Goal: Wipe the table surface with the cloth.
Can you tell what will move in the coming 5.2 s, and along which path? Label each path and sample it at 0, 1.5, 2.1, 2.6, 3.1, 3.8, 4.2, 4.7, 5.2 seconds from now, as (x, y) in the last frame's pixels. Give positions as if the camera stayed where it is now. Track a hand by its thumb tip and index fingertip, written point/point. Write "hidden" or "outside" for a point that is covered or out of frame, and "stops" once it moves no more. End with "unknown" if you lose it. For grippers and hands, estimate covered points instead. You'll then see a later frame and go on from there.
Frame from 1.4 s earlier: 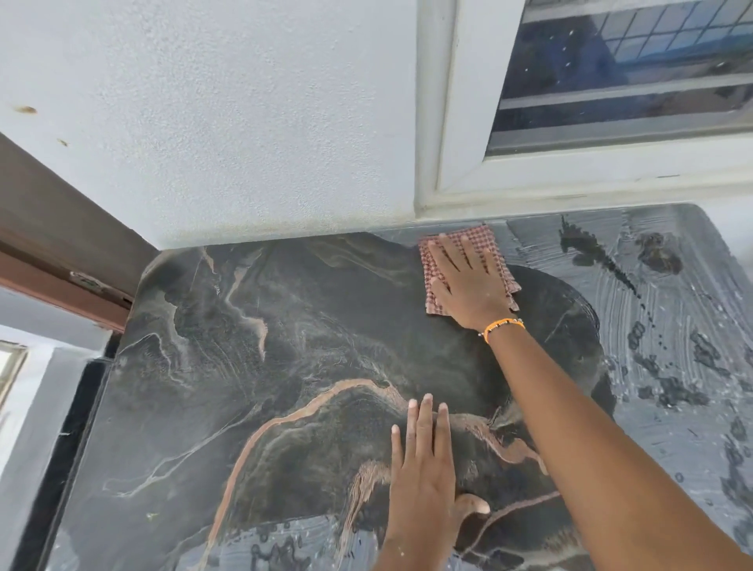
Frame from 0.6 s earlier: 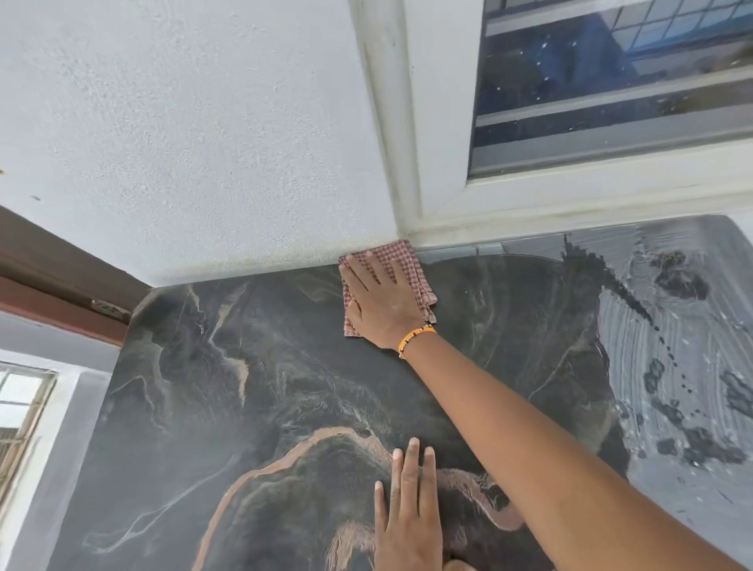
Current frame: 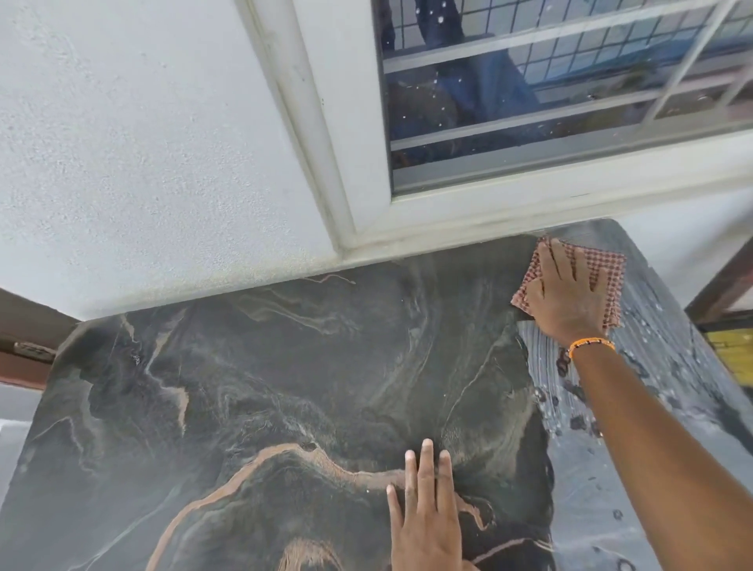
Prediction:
red checkered cloth: (572, 283) (598, 479) (596, 363) (697, 381) (542, 259) (741, 428) (710, 450) (607, 251) (651, 311)
left hand: (420, 470)/(434, 447) outside/(502, 455) outside/(520, 429) (524, 482)/(516, 423) (521, 438)/(519, 420) (642, 542)/(529, 425) (615, 545)/(542, 430) (550, 444)/(520, 438) (621, 492)/(519, 427)
right hand: (534, 282)/(543, 254) (559, 513)/(537, 449) (542, 370)/(554, 327) (641, 368)/(665, 335) (504, 276)/(496, 241) (719, 420)/(739, 369) (647, 465)/(646, 408) (559, 257)/(571, 219) (617, 297)/(650, 263)

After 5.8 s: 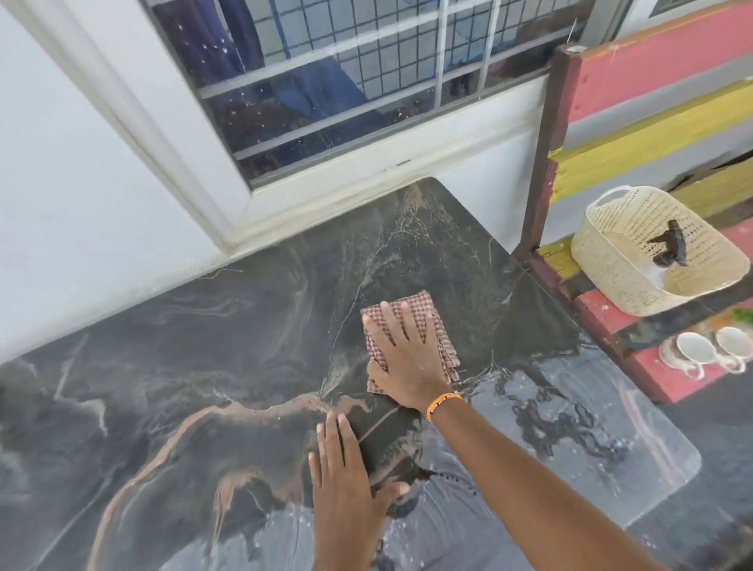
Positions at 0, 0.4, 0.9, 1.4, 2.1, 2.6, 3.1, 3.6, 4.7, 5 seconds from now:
red checkered cloth: (408, 341) (457, 370) (520, 402) (557, 413) (357, 336) (373, 468) (290, 397) (321, 549) outside outside
left hand: (418, 498)/(348, 442) (453, 538)/(390, 447) (459, 549)/(392, 448) (460, 570)/(380, 477) (356, 555)/(264, 511) outside/(258, 517) outside outside outside outside
right hand: (373, 359)/(368, 317) (438, 403)/(417, 361) (477, 422)/(476, 373) (522, 436)/(512, 382) (320, 355)/(321, 314) (356, 528)/(328, 472) (251, 425)/(246, 378) outside/(271, 553) outside outside

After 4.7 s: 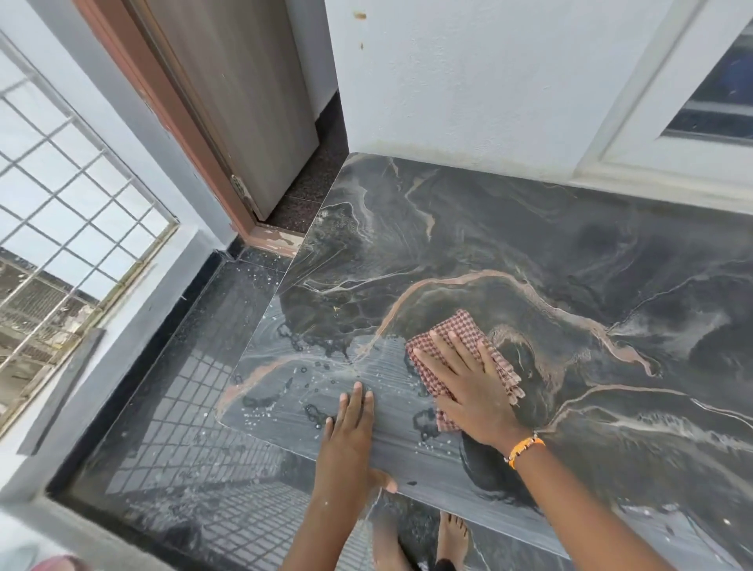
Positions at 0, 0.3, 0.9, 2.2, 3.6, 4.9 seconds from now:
red checkered cloth: (460, 367) (449, 385) (386, 314) (333, 381) (378, 453) (570, 532)
left hand: (396, 473)/(366, 381) (398, 477)/(366, 382) (395, 471)/(357, 382) (245, 437)/(230, 385) (248, 503)/(252, 441) (358, 547)/(364, 481)
right hand: (439, 390)/(420, 349) (415, 409)/(412, 369) (368, 335)/(343, 309) (302, 413)/(304, 358) (326, 463)/(353, 419) (521, 510)/(549, 477)

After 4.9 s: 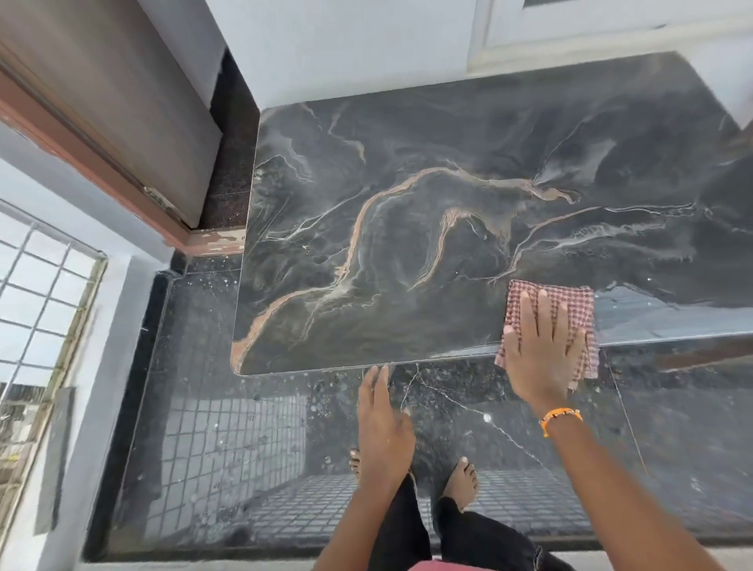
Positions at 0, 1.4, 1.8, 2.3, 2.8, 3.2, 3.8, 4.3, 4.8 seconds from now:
red checkered cloth: (549, 330) (583, 329) (469, 281) (678, 287) (496, 300) (596, 316) (664, 319) (749, 310) outside
left hand: (399, 409)/(384, 361) (442, 442)/(445, 404) (463, 438)/(465, 413) (488, 437)/(496, 430) (462, 409)/(477, 413) (500, 401)/(511, 410) (561, 385)/(577, 372) (641, 363)/(657, 336) (683, 358)/(692, 324)
right hand: (511, 331)/(524, 302) (542, 335)/(548, 310) (441, 308)/(429, 278) (637, 284)/(647, 254) (464, 326)/(453, 290) (573, 345)/(550, 316) (620, 331)/(625, 303) (719, 309)/(717, 285) (739, 302)/(752, 276)

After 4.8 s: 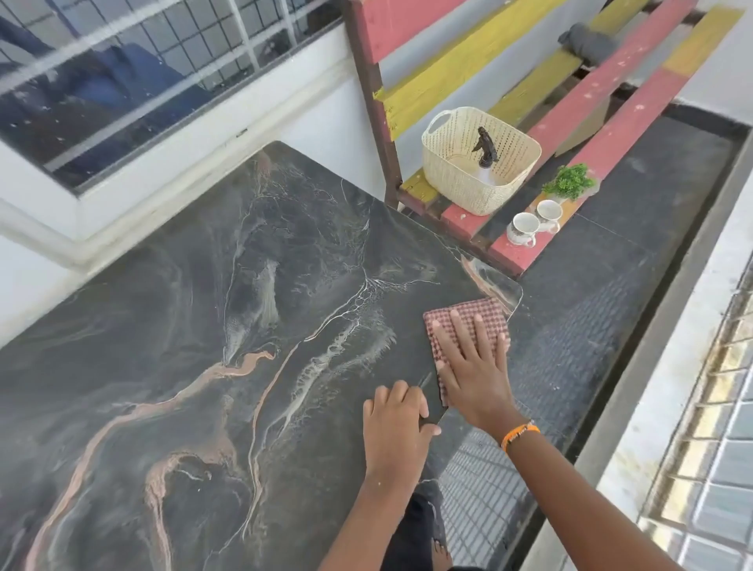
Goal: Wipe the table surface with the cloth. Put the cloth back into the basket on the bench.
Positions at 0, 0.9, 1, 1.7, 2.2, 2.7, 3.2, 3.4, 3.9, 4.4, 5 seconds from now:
red checkered cloth: (468, 344) (444, 262) (473, 275) (392, 348) (395, 401) (475, 302) (480, 288) (517, 288) (498, 237) (480, 205) (491, 150)
left hand: (443, 447)/(424, 422) (456, 454)/(433, 415) (455, 452)/(433, 415) (395, 489)/(397, 501) (422, 513)/(419, 483) (494, 468)/(473, 422) (526, 413)/(510, 376) (547, 359)/(533, 333) (510, 213)/(515, 216) (482, 195)/(462, 187) (487, 125)/(481, 115)
right hand: (442, 361)/(437, 323) (415, 266)/(409, 237) (445, 277)/(441, 251) (370, 392)/(351, 354) (407, 456)/(372, 441) (470, 329)/(448, 308) (498, 287)/(484, 260) (533, 261)/(515, 263) (534, 193)/(520, 170) (514, 176)/(507, 147) (515, 118)/(511, 114)

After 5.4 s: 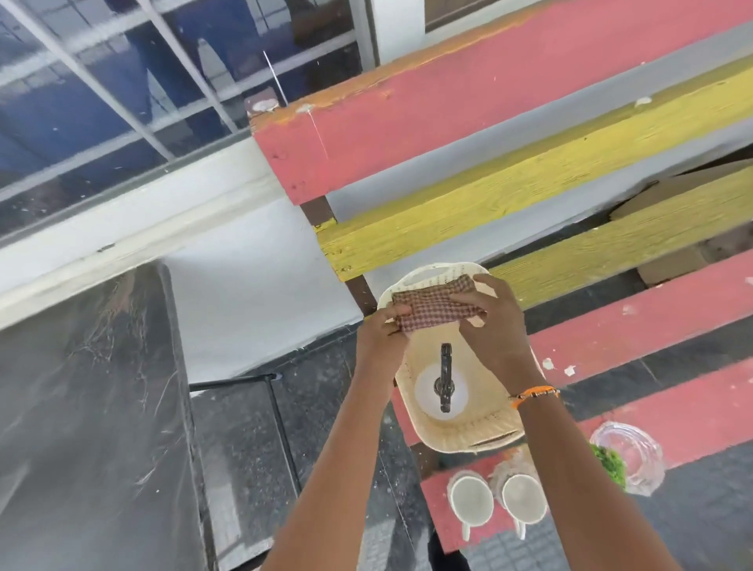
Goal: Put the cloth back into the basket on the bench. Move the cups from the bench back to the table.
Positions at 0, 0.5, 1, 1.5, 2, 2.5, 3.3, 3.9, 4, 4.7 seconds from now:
red checkered cloth: (435, 304) (437, 333) (439, 334) (439, 334) (439, 334) (439, 334) hidden hidden hidden hidden
white ceramic cup: (471, 499) (471, 499) (471, 499) (471, 499) (449, 492) (213, 547) outside outside outside outside
white ceramic cup: (520, 494) (520, 494) (520, 494) (520, 494) (505, 520) (273, 539) outside outside outside outside
left hand: (410, 338)/(416, 312) (420, 346)/(435, 335) (419, 461)/(432, 459) (456, 551)/(469, 545) (443, 522)/(457, 539) outside outside outside outside outside
right hand: (467, 319)/(454, 295) (480, 346)/(466, 319) (510, 422)/(494, 417) (524, 545)/(512, 538) (514, 543)/(498, 556) outside outside outside outside outside

